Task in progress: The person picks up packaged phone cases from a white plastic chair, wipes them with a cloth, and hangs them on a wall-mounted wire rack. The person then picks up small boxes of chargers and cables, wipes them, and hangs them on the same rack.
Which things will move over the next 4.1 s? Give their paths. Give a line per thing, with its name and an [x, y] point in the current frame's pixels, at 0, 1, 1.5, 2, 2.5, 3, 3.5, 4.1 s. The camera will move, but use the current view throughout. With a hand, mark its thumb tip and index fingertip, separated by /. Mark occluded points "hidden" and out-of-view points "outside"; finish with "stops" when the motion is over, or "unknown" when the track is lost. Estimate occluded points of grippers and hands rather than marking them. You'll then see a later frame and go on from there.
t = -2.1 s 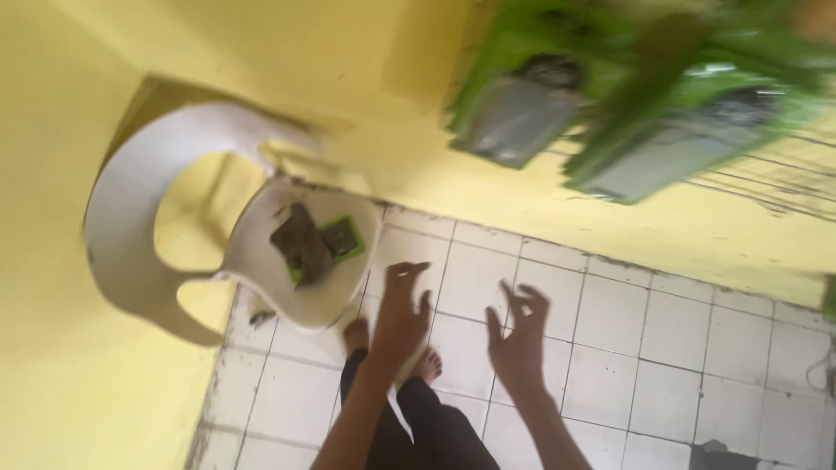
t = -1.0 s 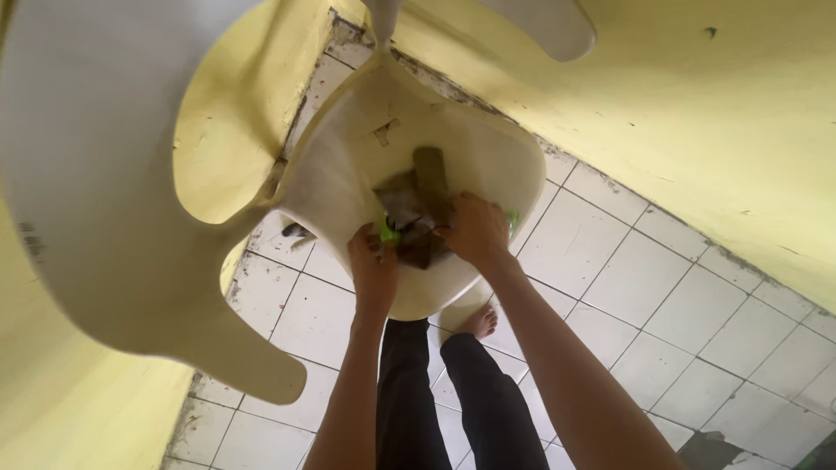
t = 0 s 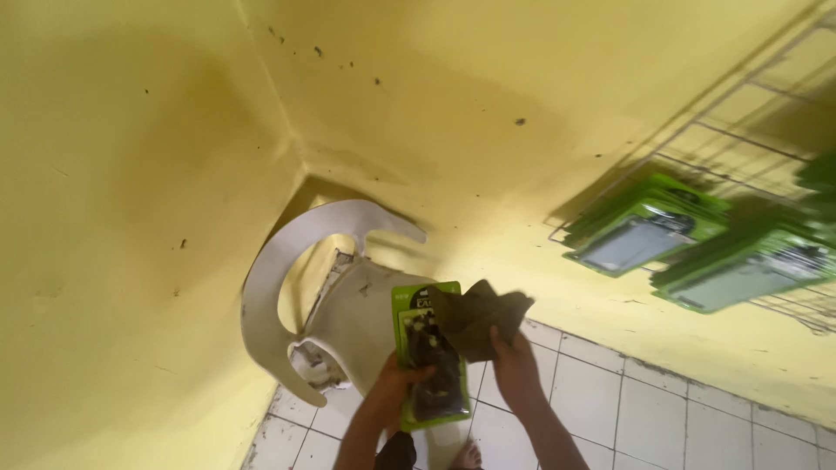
green packaged dark phone case: [431, 355] [456, 331] [446, 274] [423, 227] [453, 309] [434, 304] [436, 317] [389, 283]
dark wiping cloth: [481, 317] [565, 293] [446, 259] [488, 361] [490, 246] [532, 265] [429, 241] [389, 319]
left hand: [435, 370]/[433, 347] [440, 313]/[473, 308] [421, 270]/[446, 256] [375, 215]/[401, 199] [461, 290]/[492, 277] [438, 308]/[457, 283] [416, 275]/[450, 274] [366, 264]/[386, 259]
right hand: [495, 327]/[488, 327] [612, 294]/[589, 274] [453, 330]/[436, 275] [516, 336]/[494, 328] [498, 313]/[505, 264] [578, 253]/[553, 233] [461, 277]/[436, 222] [402, 395]/[379, 353]

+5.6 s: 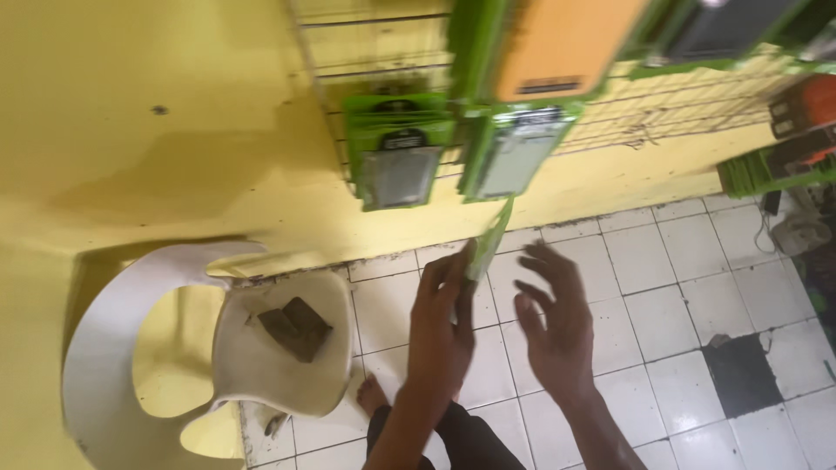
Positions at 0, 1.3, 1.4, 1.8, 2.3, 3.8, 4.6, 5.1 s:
green packaged dark phone case: [489, 243] [486, 159] [485, 156] [472, 104] stops
left hand: [467, 292]/[467, 258] [509, 196]/[506, 115] [508, 198]/[505, 116] [498, 212]/[489, 142] [576, 359]/[567, 334] outside outside outside/[831, 121]
right hand: [520, 295]/[535, 247] [561, 151]/[580, 94] [556, 155]/[577, 96] [561, 202]/[586, 150] [663, 360]/[657, 333] outside outside [816, 148]/[823, 128]

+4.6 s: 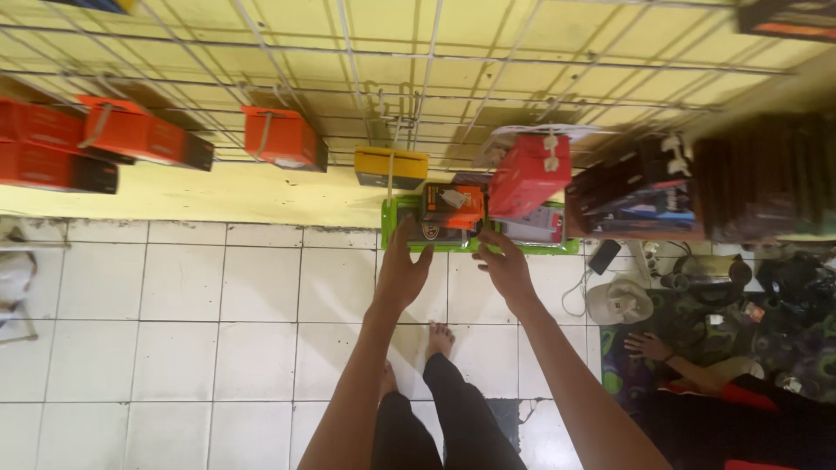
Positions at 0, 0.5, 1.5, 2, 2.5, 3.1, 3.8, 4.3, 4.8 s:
orange 12W charger box: [453, 205] [459, 205] [351, 300] [217, 265] outside outside outside stops
left hand: [431, 244]/[412, 213] [444, 230]/[426, 195] [283, 406]/[227, 332] [98, 372]/[24, 279] unknown
right hand: [481, 246]/[482, 230] [468, 222]/[493, 196] [346, 360]/[357, 284] [196, 326]/[184, 228] outside outside outside [271, 285]/[267, 246] [401, 395]/[397, 365]

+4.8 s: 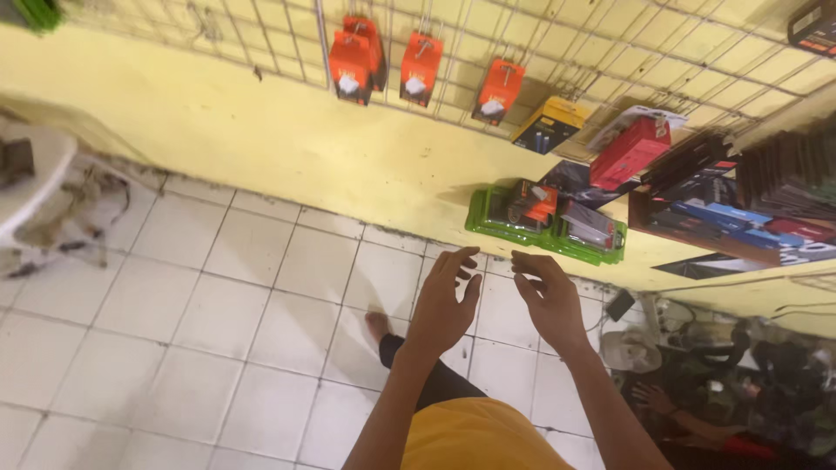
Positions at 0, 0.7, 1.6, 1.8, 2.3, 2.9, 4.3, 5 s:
orange 12W charger box: [532, 204] [532, 204] [549, 198] [548, 206] [510, 243] [412, 230] hidden hidden
left hand: [477, 287]/[476, 257] [534, 282]/[531, 256] [548, 212]/[532, 182] [556, 240]/[524, 208] [503, 283]/[468, 251] [405, 267]/[379, 214] unknown
right hand: [517, 282]/[515, 262] [579, 287]/[578, 269] [557, 223]/[564, 201] [561, 228]/[571, 205] [523, 252]/[526, 209] [429, 240]/[429, 189] unknown

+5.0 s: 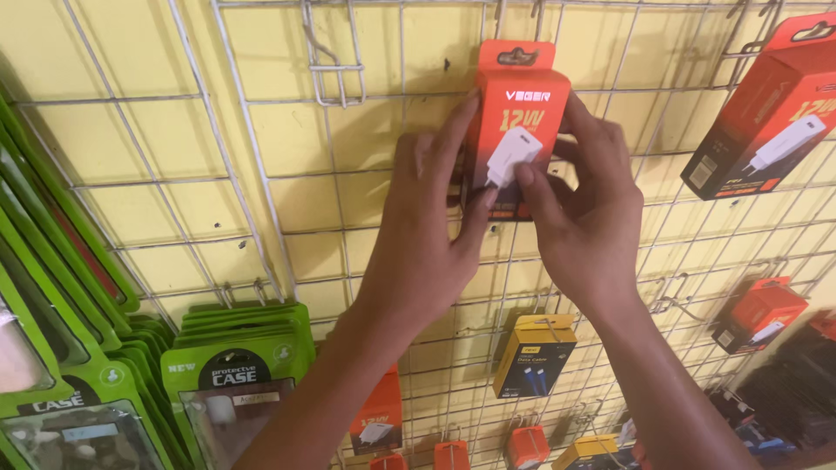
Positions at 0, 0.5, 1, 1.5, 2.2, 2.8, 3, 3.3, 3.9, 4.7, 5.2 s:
orange 12W charger box: [513, 134] [497, 132] [476, 138] stops
orange 12W charger box: [771, 117] [771, 117] [771, 117] [720, 111] [757, 93] [641, 194] hidden hidden hidden hidden hidden
left hand: [491, 195]/[473, 94] [481, 205]/[445, 116] [582, 290]/[561, 215] [720, 154]/[736, 57] [723, 130]/[735, 33] unknown
right hand: [525, 172]/[558, 92] [511, 187]/[540, 112] [688, 278]/[713, 222] [724, 154]/[790, 71] [750, 122]/[765, 54] [665, 186]/[684, 160] [661, 288]/[668, 272] outside outside outside outside

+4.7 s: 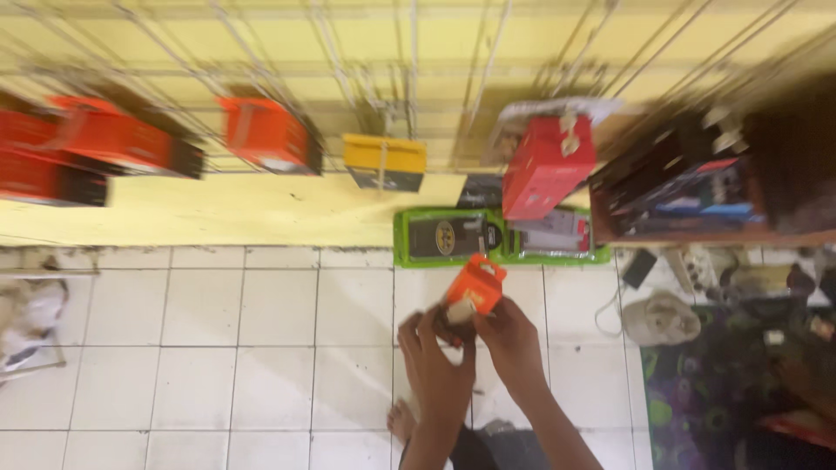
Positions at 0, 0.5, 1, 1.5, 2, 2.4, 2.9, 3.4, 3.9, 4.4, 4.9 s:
orange 12W charger box: [468, 298] [493, 338] hidden hidden hidden hidden hidden hidden hidden hidden hidden
slim grey box with red label: [551, 231] [551, 231] [551, 231] [551, 231] [551, 231] [551, 231] [551, 231] [551, 231] [573, 234] [578, 253] [502, 381]
left hand: [468, 340]/[436, 304] [465, 398]/[426, 330] unknown
right hand: [479, 319]/[480, 295] [514, 368]/[520, 304] unknown

